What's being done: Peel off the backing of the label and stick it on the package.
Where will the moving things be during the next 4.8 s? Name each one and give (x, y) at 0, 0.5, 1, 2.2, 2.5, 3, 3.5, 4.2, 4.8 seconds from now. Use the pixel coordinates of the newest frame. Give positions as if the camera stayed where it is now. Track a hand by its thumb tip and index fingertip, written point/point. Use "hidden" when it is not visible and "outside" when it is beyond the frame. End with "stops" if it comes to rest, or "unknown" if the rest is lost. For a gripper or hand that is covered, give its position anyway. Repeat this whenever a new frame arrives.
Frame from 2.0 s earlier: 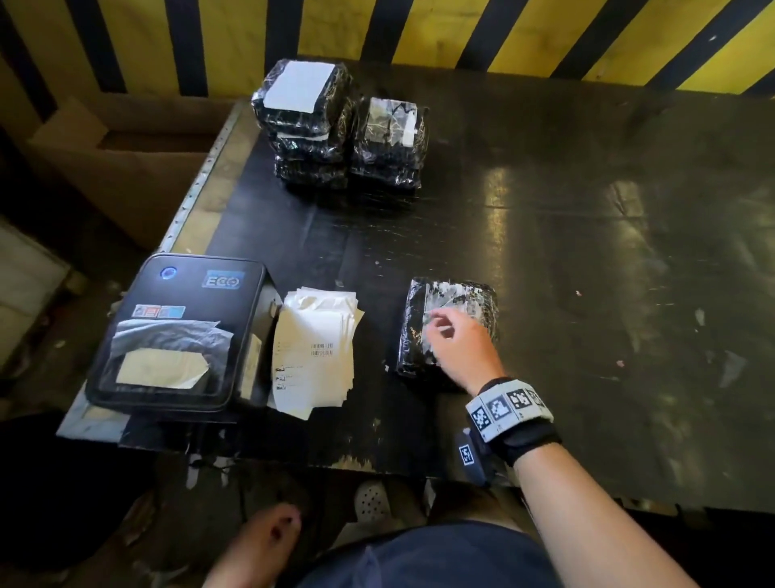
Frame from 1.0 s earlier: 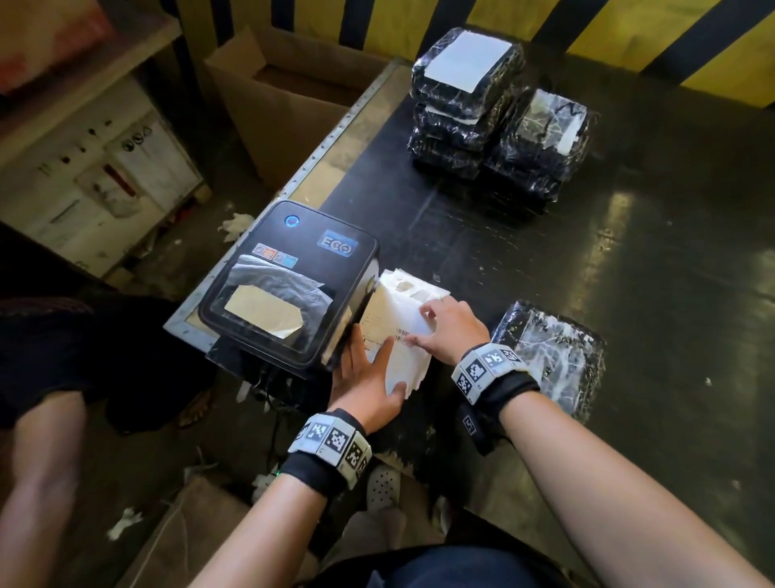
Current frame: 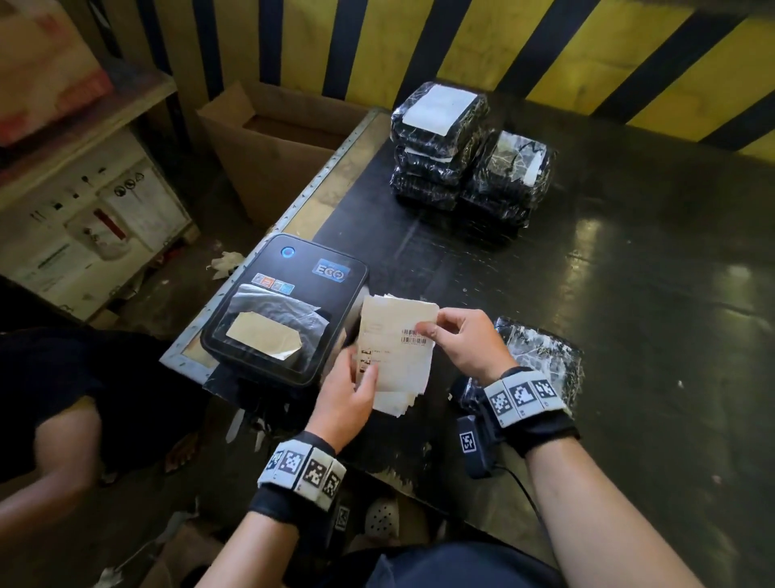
white shipping label: (395, 344) (454, 309) (567, 354) (558, 374) (590, 341) (590, 333) (560, 300) (582, 307) (557, 345)
white label backing paper: hidden hidden hidden hidden hidden (655, 398) (711, 438) (685, 455) (685, 455)
left hand: (376, 367)/(371, 347) (429, 319)/(428, 311) (552, 370)/(564, 341) (587, 361)/(589, 358) (575, 313)/(574, 324) (573, 282)/(573, 295) (565, 277)/(565, 286) (600, 354)/(602, 347) (550, 346)/(551, 330)
right hand: (418, 325)/(420, 332) (488, 360)/(481, 359) (560, 354)/(541, 354) (590, 364)/(584, 364) (619, 374)/(611, 377) (688, 452)/(668, 455) (733, 442)/(722, 455) (646, 292)/(630, 310) (628, 326)/(623, 324)

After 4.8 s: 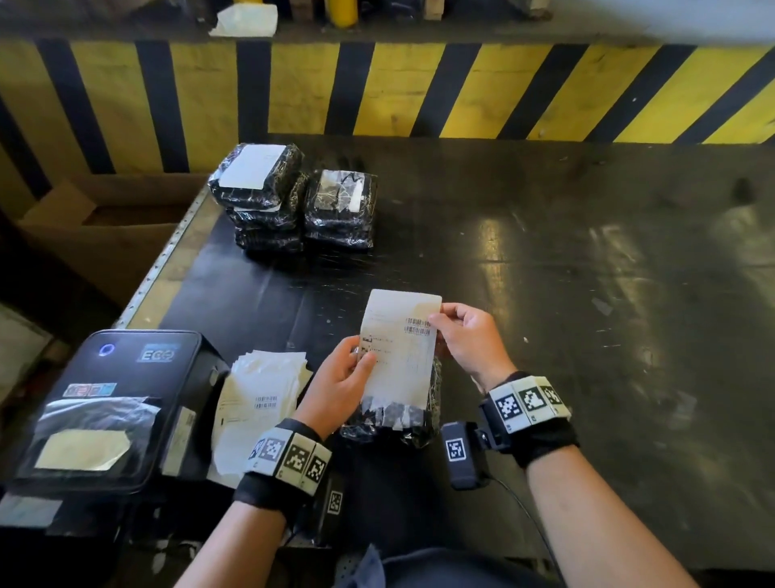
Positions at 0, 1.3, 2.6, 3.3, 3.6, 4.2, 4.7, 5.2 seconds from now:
black plastic-wrapped package: (392, 410) (392, 410) (392, 410) (392, 410) (392, 410) (392, 410) (392, 410) (394, 383)
white shipping label: (398, 347) (394, 381) (392, 381) (398, 383) (401, 383) (394, 381) stops
left hand: (374, 354)/(375, 338) (373, 386)/(366, 356) (372, 389)/(375, 366) (369, 371)/(382, 340) (386, 379)/(399, 348) (369, 403)/(382, 380) (370, 421)/(376, 393) (372, 424)/(370, 394)
right hand: (430, 314)/(425, 314) (414, 351)/(419, 348) (404, 366)/(399, 346) (420, 362)/(416, 342) (420, 364)/(415, 342) (402, 416)/(399, 393) (413, 436)/(413, 407) (423, 427)/(435, 424)

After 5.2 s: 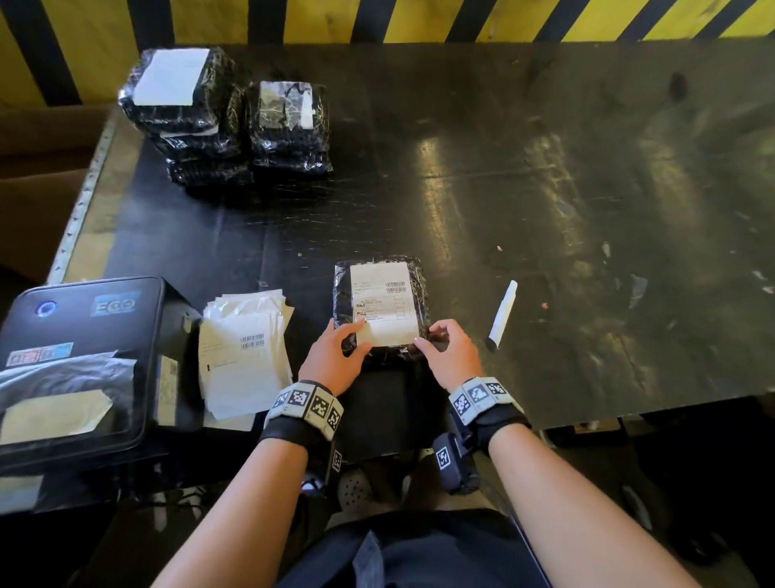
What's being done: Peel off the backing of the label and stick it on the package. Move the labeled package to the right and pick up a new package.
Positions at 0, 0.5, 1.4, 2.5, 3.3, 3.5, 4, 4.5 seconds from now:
black plastic-wrapped package: (380, 306) (380, 307) hidden hidden (394, 207) stops
white shipping label: (384, 302) (384, 303) hidden hidden (396, 197) stops
left hand: (368, 344)/(361, 317) (351, 347)/(336, 326) unknown
right hand: (418, 339)/(430, 335) (410, 320)/(423, 322) unknown

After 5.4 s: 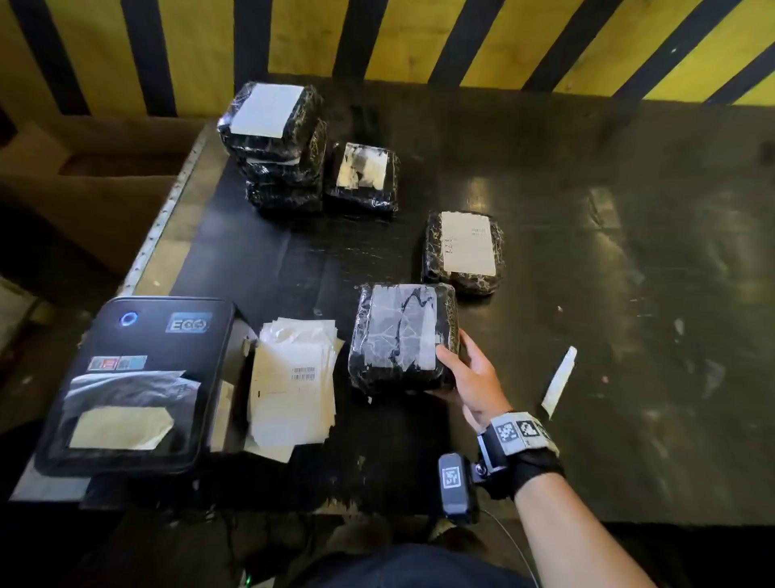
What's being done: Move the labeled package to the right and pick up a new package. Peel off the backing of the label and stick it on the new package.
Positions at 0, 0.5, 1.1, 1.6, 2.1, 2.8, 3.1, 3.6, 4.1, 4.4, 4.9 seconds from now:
white shipping label: (288, 392) (288, 392) (288, 392) (294, 383) (292, 375) (363, 303) (420, 286) (497, 297) (499, 311) (478, 320) (484, 336)

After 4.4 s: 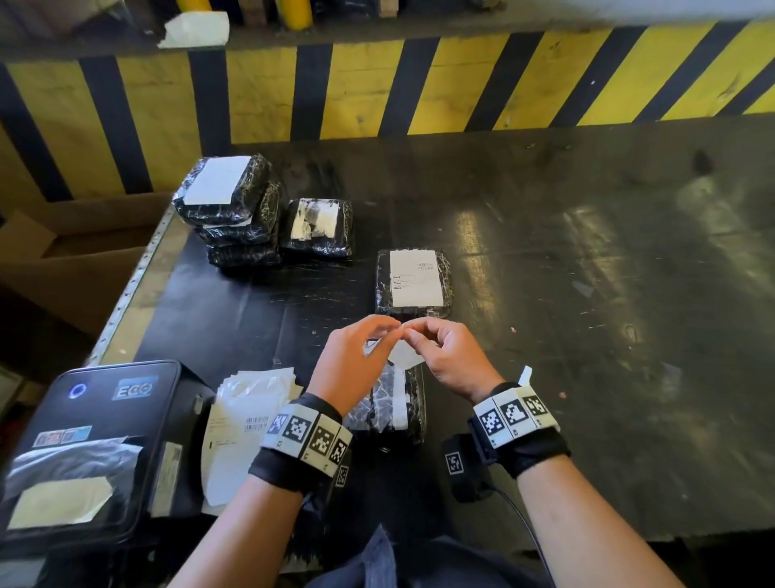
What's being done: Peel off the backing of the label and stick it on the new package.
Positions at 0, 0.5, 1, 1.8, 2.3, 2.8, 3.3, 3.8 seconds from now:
white shipping label: (404, 352) (411, 367) (431, 318) (404, 297) (389, 312) (398, 313) (367, 326) (368, 370)
white label backing paper: hidden hidden (446, 326) (585, 379) (516, 413) (496, 395) stops
left hand: (399, 331)/(400, 321) (408, 330)/(407, 327) (380, 299)/(386, 308) (359, 270)/(366, 278) (348, 297)/(354, 304) (379, 335)/(385, 336) (351, 377)/(324, 335) (339, 389)/(330, 348)
right hand: (407, 331)/(396, 334) (408, 328)/(400, 333) (462, 340)/(457, 350) (563, 367)/(551, 376) (499, 372)/(502, 377) (411, 280)/(413, 302) (398, 284)/(398, 305) (394, 336)/(391, 329)

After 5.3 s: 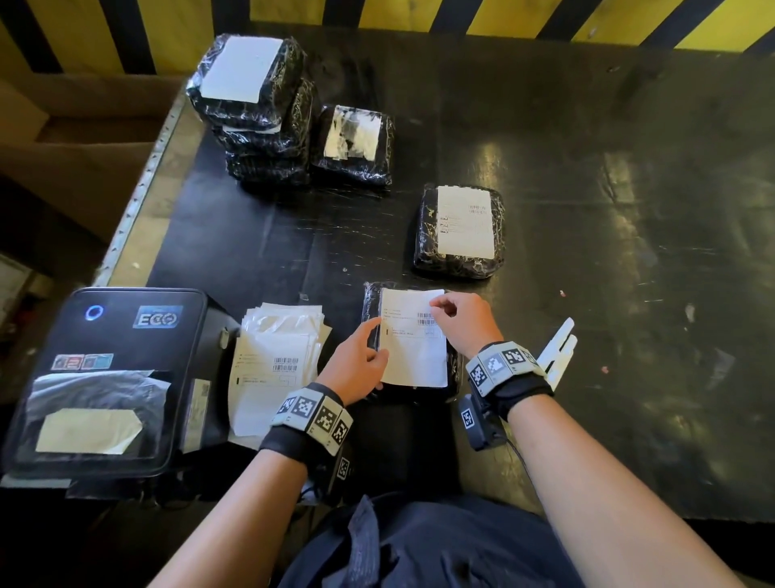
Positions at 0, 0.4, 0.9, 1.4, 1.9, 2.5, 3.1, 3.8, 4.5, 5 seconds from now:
left hand: (391, 348)/(381, 311) (389, 349)/(387, 317) (388, 349)/(389, 322) (385, 350)/(395, 330) (411, 329)/(419, 301) (395, 362)/(413, 329) (382, 371)/(397, 340) (382, 382)/(385, 339) (376, 379)/(368, 343) unknown
right hand: (436, 305)/(430, 303) (429, 310)/(429, 304) (443, 299)/(455, 290) (427, 320)/(421, 297) (437, 321)/(432, 295) (440, 323)/(430, 297) (438, 371)/(444, 343) (445, 386)/(463, 357) (430, 358)/(432, 369) unknown

